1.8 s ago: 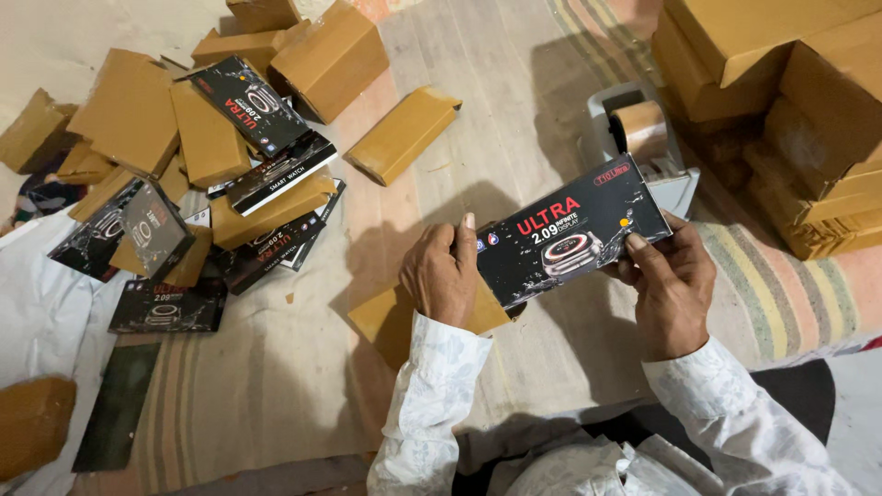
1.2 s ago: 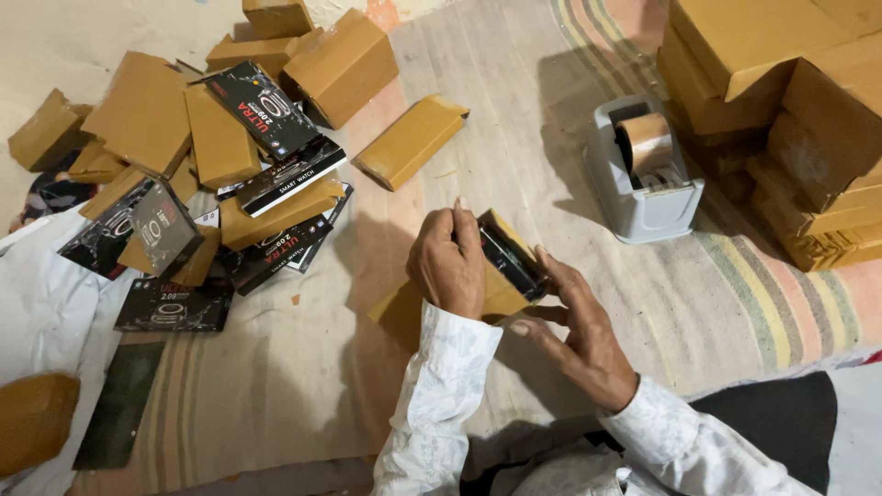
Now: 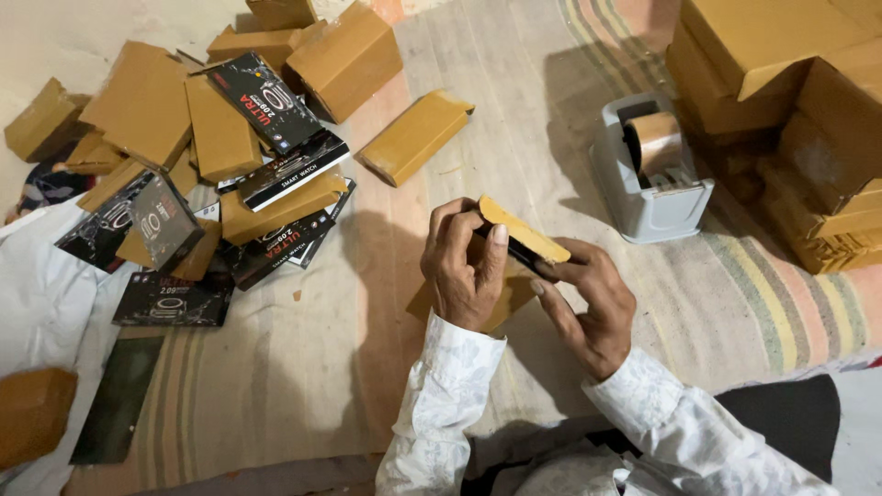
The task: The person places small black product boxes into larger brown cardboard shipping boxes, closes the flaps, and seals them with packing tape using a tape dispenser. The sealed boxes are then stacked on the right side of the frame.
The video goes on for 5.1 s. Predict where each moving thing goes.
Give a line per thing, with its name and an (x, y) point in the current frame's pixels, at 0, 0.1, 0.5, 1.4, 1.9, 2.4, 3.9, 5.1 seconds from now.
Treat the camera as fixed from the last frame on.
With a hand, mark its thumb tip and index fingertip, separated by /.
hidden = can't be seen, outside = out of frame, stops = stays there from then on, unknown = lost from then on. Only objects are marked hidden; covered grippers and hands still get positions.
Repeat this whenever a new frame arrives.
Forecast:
brown cardboard shipping box: (496, 273) (501, 275) (507, 263) (522, 239) (500, 231) (511, 241) (505, 239) (478, 261)
left hand: (505, 226)/(489, 212) (510, 230)/(491, 211) (551, 298)/(498, 211) (573, 250)/(494, 197) (553, 267)/(571, 196) (658, 224)/(580, 197) (625, 237)/(572, 199) (545, 313)/(487, 236)
right hand: (541, 277)/(556, 266) (550, 282)/(571, 267) (566, 269)/(571, 253) (568, 236)/(552, 220) (704, 203)/(705, 195) (664, 164)/(701, 144) (669, 251)/(677, 247) (536, 271)/(587, 212)

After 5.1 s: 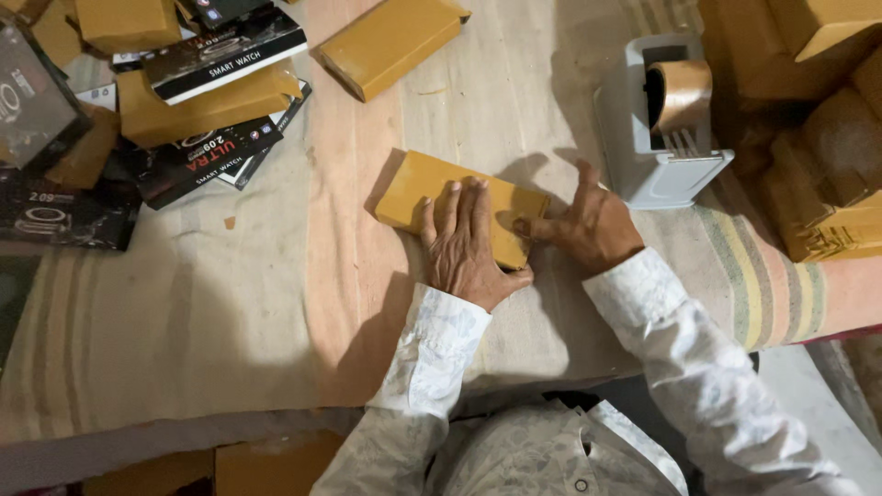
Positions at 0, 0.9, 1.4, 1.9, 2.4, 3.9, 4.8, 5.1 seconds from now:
brown cardboard shipping box: (462, 207) (533, 205) (529, 238) (538, 250) (545, 249) (470, 274) (605, 264) outside
left hand: (530, 274)/(481, 179) (564, 241)/(457, 169) (533, 203)/(489, 176) (553, 237)/(507, 210) (520, 221)/(501, 220) (394, 241)/(388, 229) (560, 301)/(538, 246) (703, 13)/outside
right hand: (526, 227)/(588, 166) (549, 216)/(589, 135) (544, 203)/(575, 163) (559, 249)/(587, 200) (565, 200)/(591, 207) (542, 309)/(538, 270) (686, 266)/(633, 251) (658, 265)/(647, 253)

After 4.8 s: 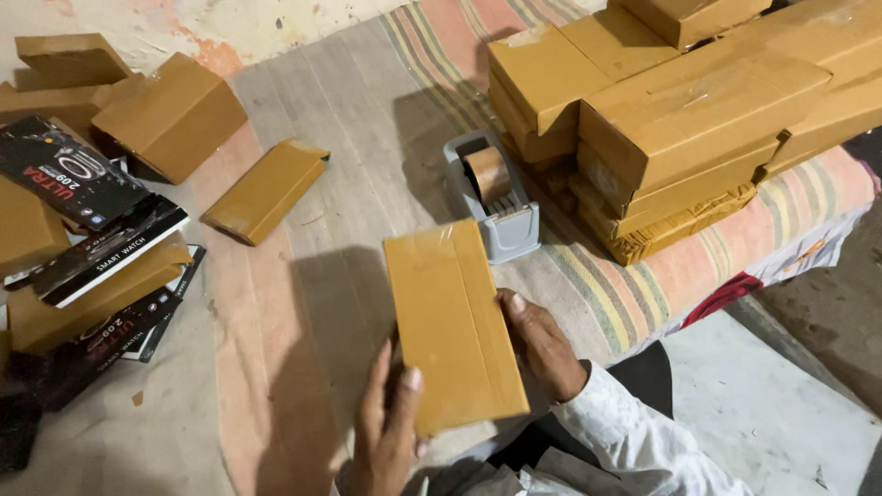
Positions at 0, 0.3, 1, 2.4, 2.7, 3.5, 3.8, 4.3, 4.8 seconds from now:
brown cardboard shipping box: (452, 328) (449, 119) (602, 46) hidden hidden hidden hidden hidden hidden
brown cardboard shipping box: (266, 192) (266, 192) (266, 192) (261, 184) (263, 220) (303, 352) (303, 352) (303, 352) (352, 349)
black ULTRA smartwatch box: (110, 249) (110, 249) (110, 249) (110, 249) (110, 249) (128, 257) (122, 259) (371, 287) (406, 255)
left hand: (419, 372)/(401, 329) (425, 149)/(408, 114) (602, 43)/(580, 54) (277, 226)/(249, 204) (262, 265)/(246, 247) (177, 252)/(155, 236) (171, 231)/(167, 227) (412, 331)/(397, 299) (365, 396)/(322, 324)
right hand: (506, 312)/(476, 310) (505, 313)/(499, 305) (509, 333)/(504, 315) (391, 348)/(391, 335) (405, 324)/(409, 296) (423, 312)/(427, 285) (430, 300)/(432, 278) (440, 292)/(450, 266) (447, 288)/(466, 265)

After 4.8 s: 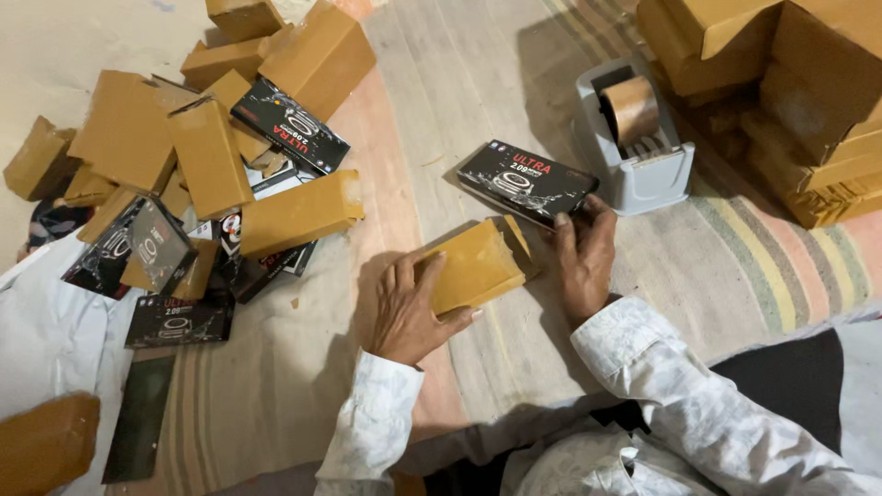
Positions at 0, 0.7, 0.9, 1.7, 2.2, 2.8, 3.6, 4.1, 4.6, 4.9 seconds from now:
brown cardboard shipping box: (469, 267) (494, 281) (497, 266) (534, 279) (540, 292) (481, 322) (448, 296) (448, 322) (428, 305) (437, 298)
black ULTRA smartwatch box: (526, 183) (520, 185) (520, 185) (520, 185) (520, 185) (506, 190) (609, 97) (479, 220) (433, 287) (451, 283)
left hand: (475, 317)/(441, 247) (539, 332)/(420, 274) (499, 289)/(425, 237) (536, 302)/(516, 251) (522, 322)/(507, 275) (455, 344)/(449, 296) (401, 317)/(432, 259) (405, 321)/(434, 253) (403, 294)/(424, 246) (413, 287)/(428, 258)
right hand: (566, 221)/(588, 199) (560, 235)/(541, 237) (553, 207)/(535, 235) (562, 290)/(569, 226) (609, 280)/(584, 254) (512, 223)/(526, 163) (603, 156)/(622, 122) (502, 269)/(489, 201) (477, 280)/(463, 240) (495, 284)/(494, 250)

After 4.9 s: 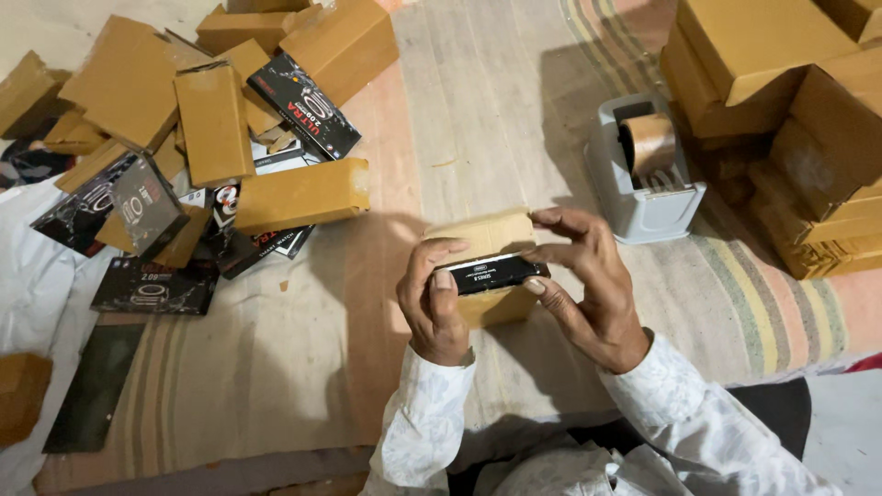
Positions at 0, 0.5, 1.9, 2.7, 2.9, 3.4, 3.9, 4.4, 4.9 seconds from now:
brown cardboard shipping box: (489, 282) (498, 280) (542, 371) (547, 366) (549, 369) (556, 380) (570, 299) (496, 255) (492, 267)
black ULTRA smartwatch box: (491, 273) (493, 255) (530, 310) (546, 306) hidden hidden hidden hidden hidden
left hand: (445, 274)/(459, 248) (457, 275)/(451, 228) (536, 333)/(507, 309) (508, 304)/(514, 296) (508, 304)/(514, 302) (546, 334)/(519, 306) (589, 351)/(570, 240) (570, 270)/(573, 226) (614, 254)/(565, 217)
right hand: (529, 281)/(534, 247) (527, 257)/(523, 228) (569, 305)/(571, 296) (578, 304)/(573, 292) (575, 306)/(572, 303) (569, 322)/(564, 312) (609, 299)/(604, 275) (681, 215)/(685, 210) (651, 158)/(692, 146)

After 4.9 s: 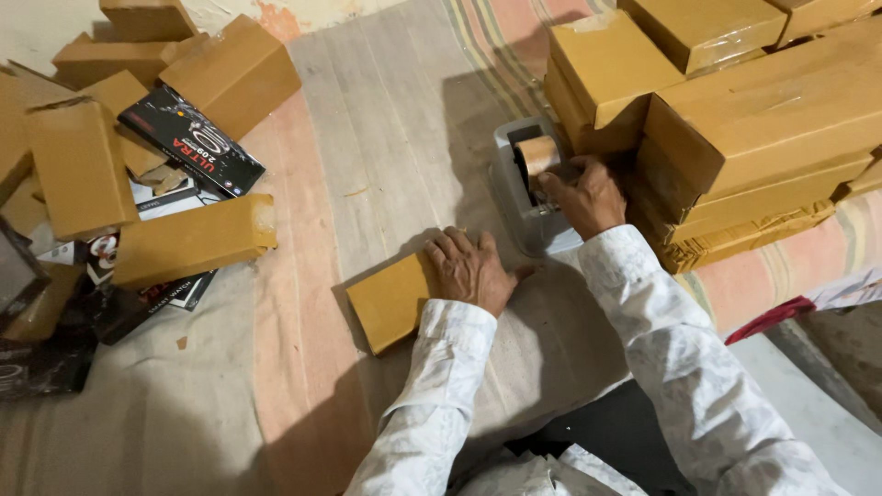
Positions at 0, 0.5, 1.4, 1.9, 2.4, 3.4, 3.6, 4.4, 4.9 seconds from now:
brown cardboard shipping box: (413, 292) (413, 285) (414, 290) (411, 287) (397, 298) (387, 313) (388, 309) (446, 307) (429, 297)
left hand: (525, 268)/(478, 236) (519, 243)/(474, 234) (523, 241)/(473, 238) (510, 244)/(473, 236) (480, 304)/(465, 256) (458, 338)/(397, 292) (464, 341)/(403, 283) (479, 328)/(367, 272) (452, 290)/(402, 254)
right hand: (547, 178)/(579, 164) (559, 176)/(580, 166) (563, 225)/(561, 237) (551, 235)/(558, 249) (549, 280)/(546, 288) (459, 318)/(492, 258) (487, 307)/(499, 280) (473, 267)/(481, 255) (450, 270)/(443, 247)

